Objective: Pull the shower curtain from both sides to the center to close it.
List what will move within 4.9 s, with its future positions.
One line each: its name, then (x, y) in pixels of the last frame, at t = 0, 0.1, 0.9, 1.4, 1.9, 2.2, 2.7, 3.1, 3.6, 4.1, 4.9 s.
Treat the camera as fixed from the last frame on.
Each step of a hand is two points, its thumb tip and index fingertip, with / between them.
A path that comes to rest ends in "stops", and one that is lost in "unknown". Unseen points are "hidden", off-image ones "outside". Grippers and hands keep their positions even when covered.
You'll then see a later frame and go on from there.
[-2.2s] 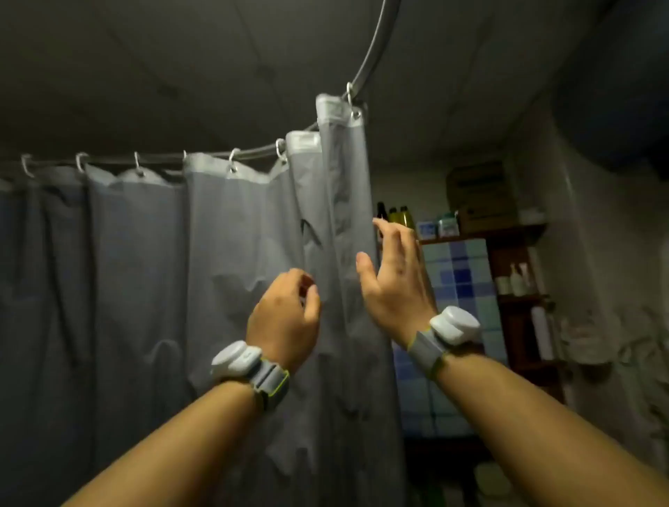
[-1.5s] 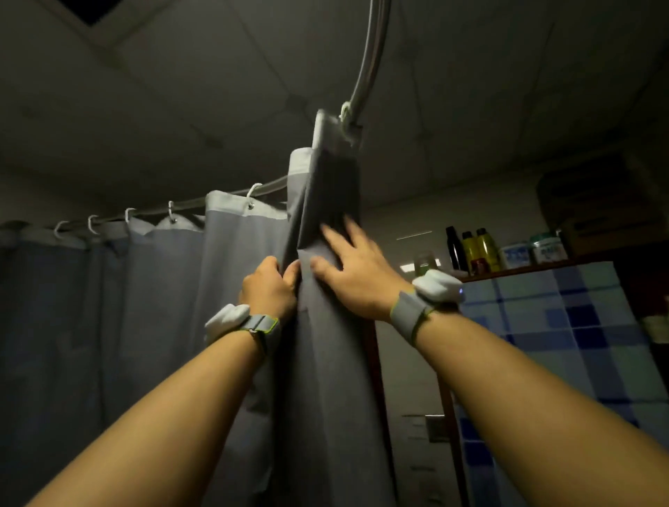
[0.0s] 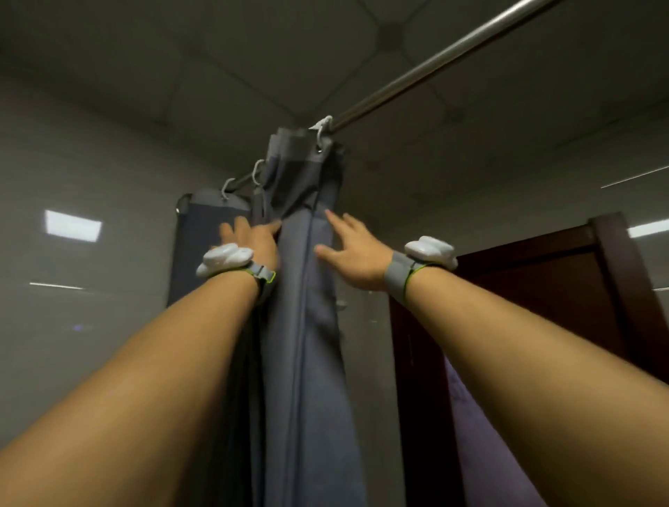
gray shower curtain: (287, 324) (287, 347) outside outside outside outside (218, 390) (231, 347) (203, 329) (158, 389) outside
left hand: (276, 237)/(283, 222) (291, 288)/(281, 245) (291, 491)/(231, 506) outside outside (274, 497)/(201, 446) (243, 333)/(224, 302) (236, 246)/(225, 211) (213, 242)/(206, 218) (156, 323)/(133, 284) outside
right hand: (315, 244)/(330, 206) (286, 280)/(300, 238) (268, 479)/(286, 453) outside outside (313, 378)/(335, 345) (258, 274)/(280, 241) (255, 225)/(272, 198) (203, 235)/(211, 209) (159, 308)/(174, 279) outside

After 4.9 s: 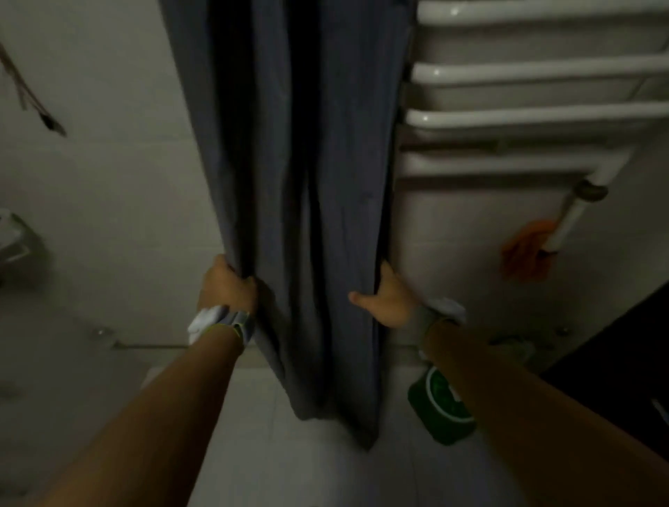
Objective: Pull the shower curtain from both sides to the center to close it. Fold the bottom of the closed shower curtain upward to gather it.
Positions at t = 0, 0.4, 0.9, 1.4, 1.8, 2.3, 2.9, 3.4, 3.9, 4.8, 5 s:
gray shower curtain: (305, 178) (324, 226) (340, 223) (354, 246) (346, 276) (318, 365) (282, 503) (330, 360) (346, 301) (336, 355) (340, 363)
left hand: (245, 277)/(234, 273) (290, 343)/(271, 321) (378, 389)/(359, 352) (364, 379)/(357, 354) (315, 470)/(314, 444) outside outside (297, 462)/(300, 452) (325, 366)/(317, 358) (316, 436)/(317, 428) (329, 467)/(330, 454)
right hand: (346, 291)/(375, 262) (326, 308)/(333, 301) (327, 304)/(354, 273) (359, 334)/(377, 319) (313, 389)/(332, 324) outside/(292, 500) outside outside/(391, 454) (349, 354)/(387, 327) (356, 409)/(362, 400) (351, 424)/(347, 426)

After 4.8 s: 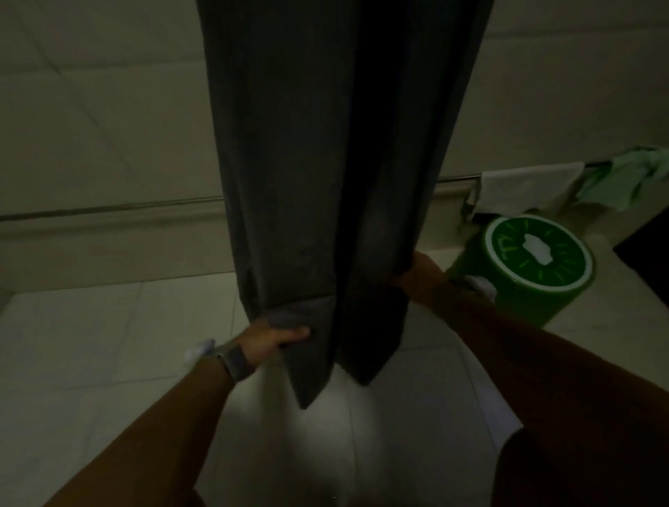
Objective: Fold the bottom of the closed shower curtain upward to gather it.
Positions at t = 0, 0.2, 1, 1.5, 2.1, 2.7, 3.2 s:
gray shower curtain: (334, 167) (345, 176) (365, 101) (409, 88) (368, 80) (338, 91) (318, 90)
left hand: (307, 330)/(308, 318) (340, 383)/(336, 365) (395, 239)/(372, 201) (320, 142)/(303, 126) (392, 161)/(378, 147) (302, 141)/(303, 132) (334, 130)/(323, 115)
right hand: (383, 272)/(390, 260) (379, 297)/(370, 300) (414, 182)/(427, 166) (447, 223)/(428, 205) (364, 157)/(353, 160) (401, 100)/(454, 67) (346, 167)/(328, 162)

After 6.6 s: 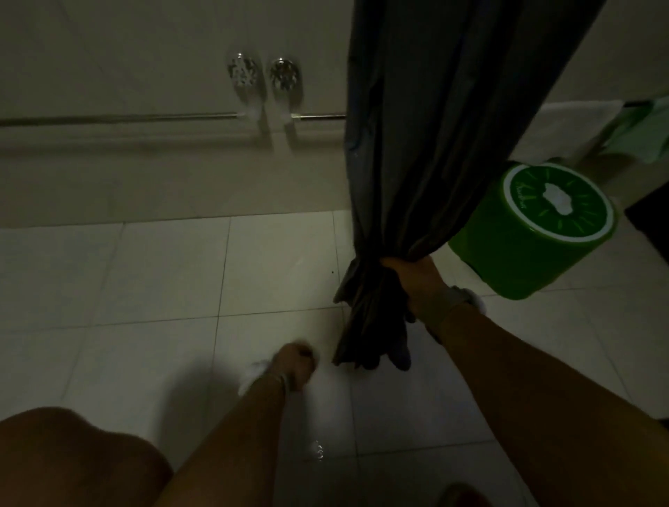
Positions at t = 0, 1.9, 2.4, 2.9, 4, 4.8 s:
gray shower curtain: (429, 141) (374, 127) (383, 141) (375, 133) outside outside
right hand: (377, 259)/(385, 246) (348, 285)/(356, 257) (360, 381)/(361, 334) (342, 247)/(363, 232) outside outside

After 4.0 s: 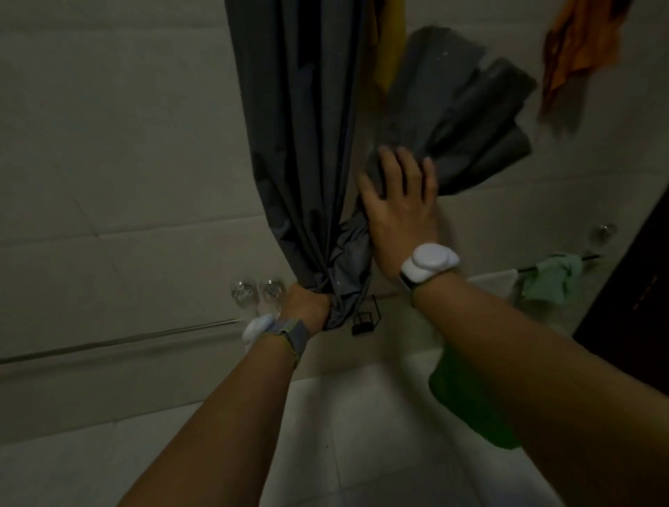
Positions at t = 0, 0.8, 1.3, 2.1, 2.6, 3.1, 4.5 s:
gray shower curtain: (314, 167) (303, 133) (259, 72) (262, 53) (286, 37) (271, 22) outside
left hand: (325, 288)/(323, 287) (322, 294)/(326, 286) (329, 321)/(327, 303) (285, 114)/(274, 100) (321, 125)/(295, 78) (308, 140)/(299, 99) outside
right hand: (373, 205)/(369, 177) (329, 175)/(318, 172) (262, 176)/(292, 131) (286, 162)/(295, 144) outside (235, 68)/(294, 2) unknown

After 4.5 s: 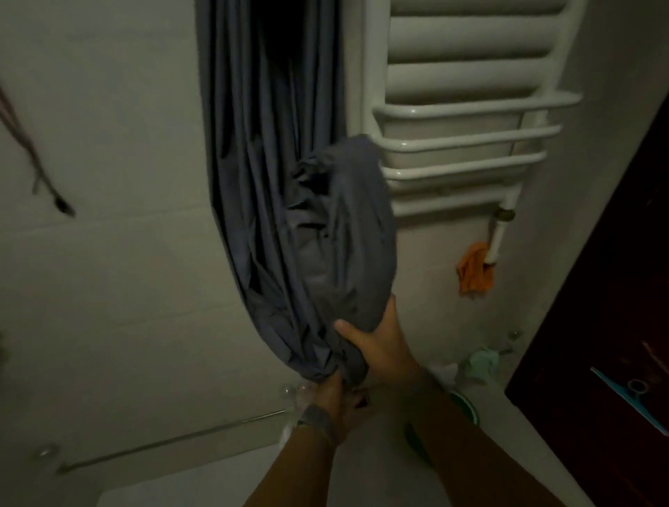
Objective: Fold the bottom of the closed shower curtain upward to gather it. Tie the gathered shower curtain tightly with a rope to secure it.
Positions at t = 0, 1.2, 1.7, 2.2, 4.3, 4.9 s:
gray shower curtain: (293, 204) (275, 127) (258, 135) (244, 147) hidden hidden
pink rope: (25, 148) (25, 148) (25, 148) (25, 148) (52, 71) outside
left hand: (348, 359)/(355, 362) (309, 268)/(298, 244) (270, 268)/(275, 250) (229, 260)/(228, 245) unknown
right hand: (335, 319)/(368, 281) (275, 235)/(290, 184) (252, 252)/(258, 234) (175, 237)/(209, 218) outside outside

